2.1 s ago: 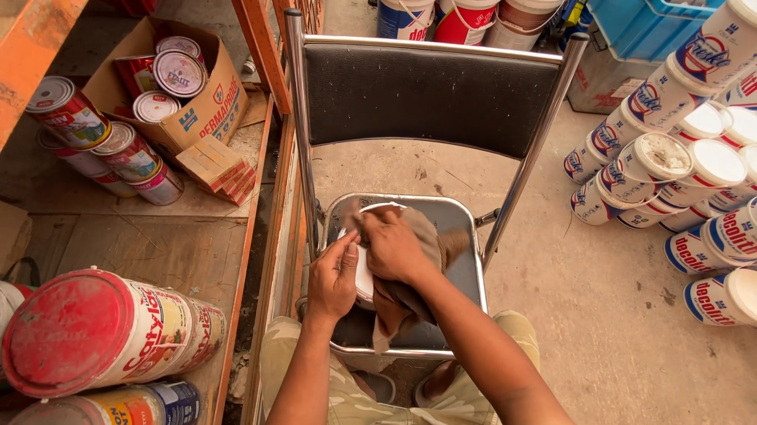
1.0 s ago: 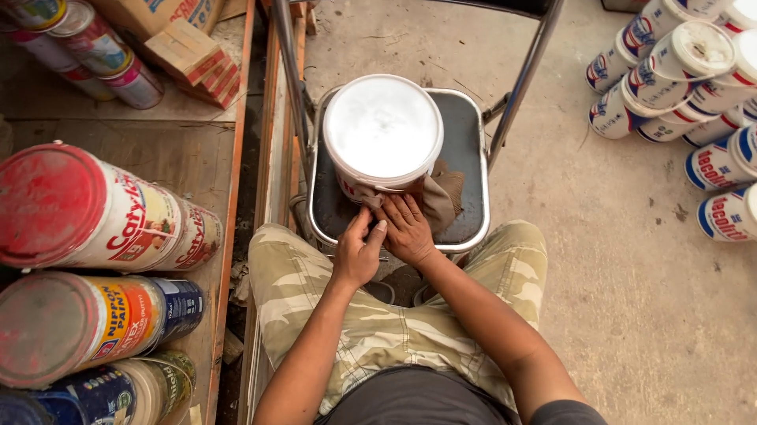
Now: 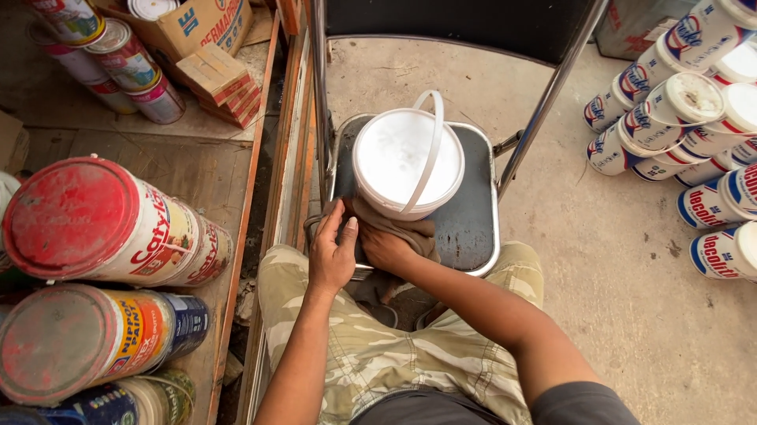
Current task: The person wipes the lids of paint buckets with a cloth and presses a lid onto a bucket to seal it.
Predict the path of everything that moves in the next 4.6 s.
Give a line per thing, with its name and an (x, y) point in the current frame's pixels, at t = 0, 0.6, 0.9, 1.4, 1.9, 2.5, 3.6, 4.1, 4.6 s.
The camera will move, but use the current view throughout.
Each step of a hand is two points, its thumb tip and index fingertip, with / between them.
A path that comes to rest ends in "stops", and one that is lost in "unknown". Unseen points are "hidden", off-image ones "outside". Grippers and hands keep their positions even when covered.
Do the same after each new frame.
brown cloth: (405, 236) (427, 235) (431, 216) (440, 213) (436, 229) (424, 236) (446, 213) (430, 225) (418, 233)
left hand: (354, 222)/(341, 201) (368, 179)/(350, 160) (365, 178)/(348, 159) (392, 200)/(353, 193) (386, 198)/(350, 182) (382, 185)/(347, 169) (387, 192)/(347, 178) (371, 172)/(350, 143) (368, 189)/(347, 178)
right hand: (368, 241)/(359, 228) (432, 220)/(430, 199) (437, 179)/(444, 164) (425, 222)/(432, 198) (460, 184)/(450, 177) (368, 234)/(374, 219) (464, 171)/(450, 175) (451, 182)/(460, 159) (398, 239)/(389, 231)

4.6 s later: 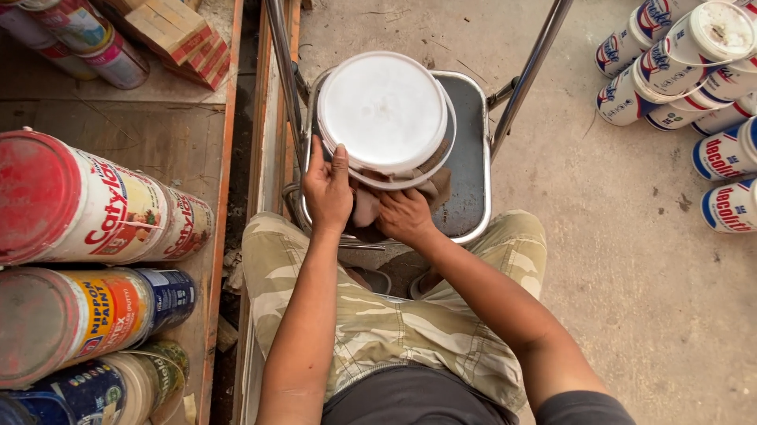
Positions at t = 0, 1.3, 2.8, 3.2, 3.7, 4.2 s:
brown cloth: (400, 198) (422, 165) (414, 190) (437, 144) (454, 168) (446, 125)
left hand: (336, 152)/(314, 139) (322, 138)/(305, 114) (352, 162)/(313, 147) (336, 129)/(320, 102) (371, 156)/(328, 141) (340, 151)/(328, 130)
right hand: (377, 205)/(368, 197) (442, 138)/(442, 120) (437, 121)/(430, 118) (443, 156)/(445, 141) (427, 179)/(437, 153) (432, 156)/(441, 126)

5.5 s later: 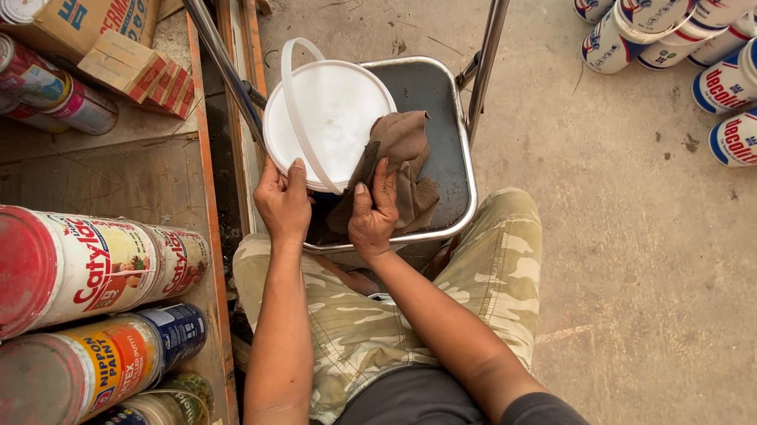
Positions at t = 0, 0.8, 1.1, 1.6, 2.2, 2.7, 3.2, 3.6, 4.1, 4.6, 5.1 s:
brown cloth: (396, 165) (406, 149) (401, 118) (376, 106) (370, 100) (393, 102) (377, 225) (348, 212) (365, 197) (375, 189) (378, 224)
left hand: (295, 161)/(274, 142) (290, 160)/(271, 140) (292, 160)/(274, 141) (312, 172)/(266, 164) (310, 173)/(267, 154) stops
right hand: (359, 184)/(383, 159) (390, 77)/(385, 55) (399, 149)/(400, 119) (383, 129)/(386, 123) (354, 70)/(349, 55) (380, 80)/(389, 58) (379, 190)/(382, 172) (331, 156)/(317, 131) (326, 120)/(316, 91) (336, 102)/(330, 81) (362, 173)/(379, 170)

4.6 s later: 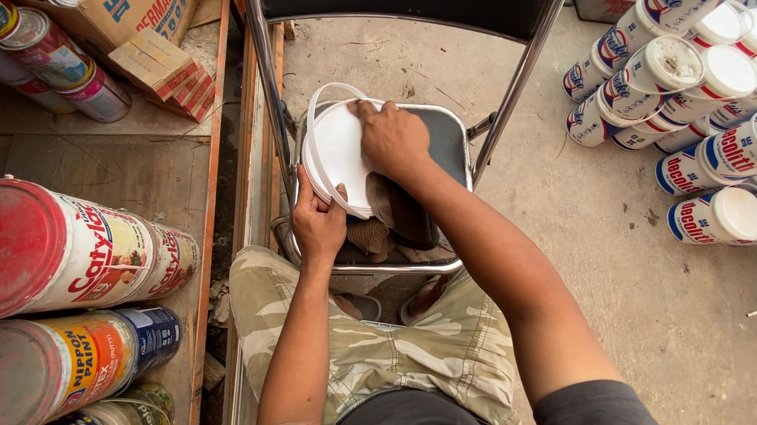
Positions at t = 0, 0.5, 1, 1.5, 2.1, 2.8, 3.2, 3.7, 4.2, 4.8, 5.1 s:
white Decolith paint bucket with plastic handle: (355, 158) (363, 158) (365, 159) (364, 162) (367, 163) (367, 164) (369, 167) (363, 160) (362, 158) (361, 154) (362, 151)
brown cloth: (393, 215) (392, 247) (388, 248) (443, 206) (440, 202) (421, 256) (422, 244) (413, 228) (412, 233) (412, 228) (418, 229)
left hand: (338, 192)/(300, 169) (338, 192)/(301, 169) (327, 189)/(302, 169) (326, 188)/(300, 169) (340, 192)/(301, 173) (335, 198)/(305, 179) (362, 209)/(311, 191) (345, 195)/(334, 195) (339, 180)/(317, 163) (337, 186)/(331, 167) (335, 185)/(334, 165)
right hand: (372, 132)/(367, 114) (385, 199)/(399, 198) (388, 210)/(370, 208) (463, 166)/(453, 149) (429, 130)/(404, 125) (417, 251)/(405, 244) (420, 216)/(416, 194) (427, 204)/(447, 177) (418, 213)/(423, 212) (362, 255)/(366, 242) (340, 260)/(342, 240)

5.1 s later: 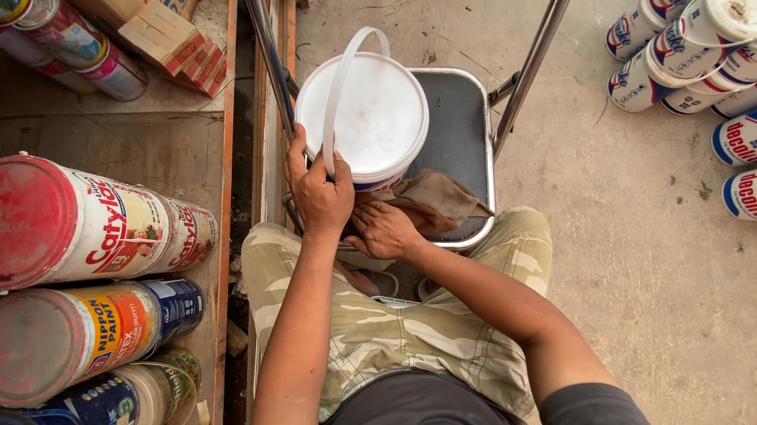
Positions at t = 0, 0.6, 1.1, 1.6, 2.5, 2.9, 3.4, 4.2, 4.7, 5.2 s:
brown cloth: (428, 203) (421, 203) (424, 201) (411, 197) (403, 209) (402, 196) (402, 211) (410, 175) (392, 243) (424, 209)
left hand: (334, 157)/(333, 135) (331, 151)/(331, 124) (329, 146)/(321, 112) (327, 145)/(309, 109) (327, 150)/(304, 112) (325, 149)/(303, 110) (325, 147)/(304, 112) (326, 149)/(309, 116) (341, 157)/(302, 129) (334, 153)/(301, 137)
right hand: (346, 236)/(349, 215) (379, 219)/(382, 205) (378, 204)/(404, 163) (382, 195)/(399, 168) (376, 194)/(392, 178) (358, 185)/(410, 155) (343, 204)/(367, 175) (416, 144)/(425, 137) (378, 208)/(377, 208) (443, 168)/(465, 153)

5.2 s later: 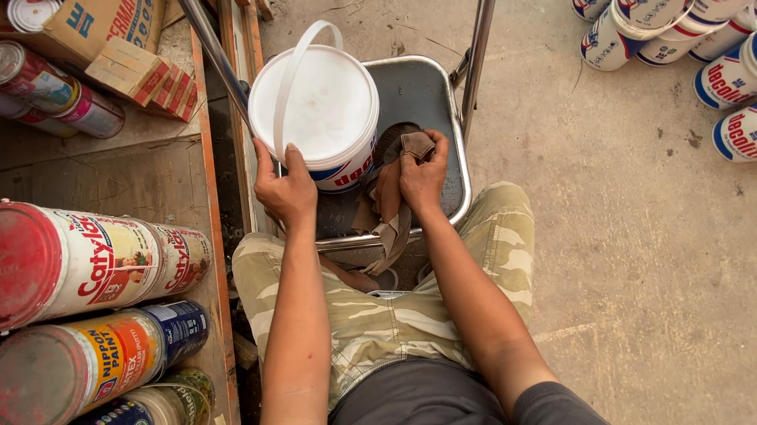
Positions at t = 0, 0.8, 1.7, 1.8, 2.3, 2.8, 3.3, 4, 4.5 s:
white Decolith paint bucket with plastic handle: (316, 118) (311, 104) (315, 102) (314, 104) (312, 103) (320, 115) (314, 123) (322, 113) (317, 110)
brown cloth: (388, 191) (354, 181) (365, 194) (367, 193) (372, 197) (383, 179) stops
left hand: (293, 150)/(260, 140) (279, 124)/(258, 120) (270, 125)/(261, 121) (269, 126)/(260, 123) (266, 126)/(258, 121) (310, 65)/(307, 81) (304, 80)/(281, 110) (272, 58)/(268, 98) (279, 65)/(269, 99)
right hand: (407, 150)/(426, 132) (342, 187)/(321, 176) (339, 202)/(330, 197) (357, 196)/(349, 191) (376, 111)/(377, 116) (374, 76)/(381, 29) (319, 60)/(336, 73) (339, 31)/(354, 61) (349, 33)/(360, 64)

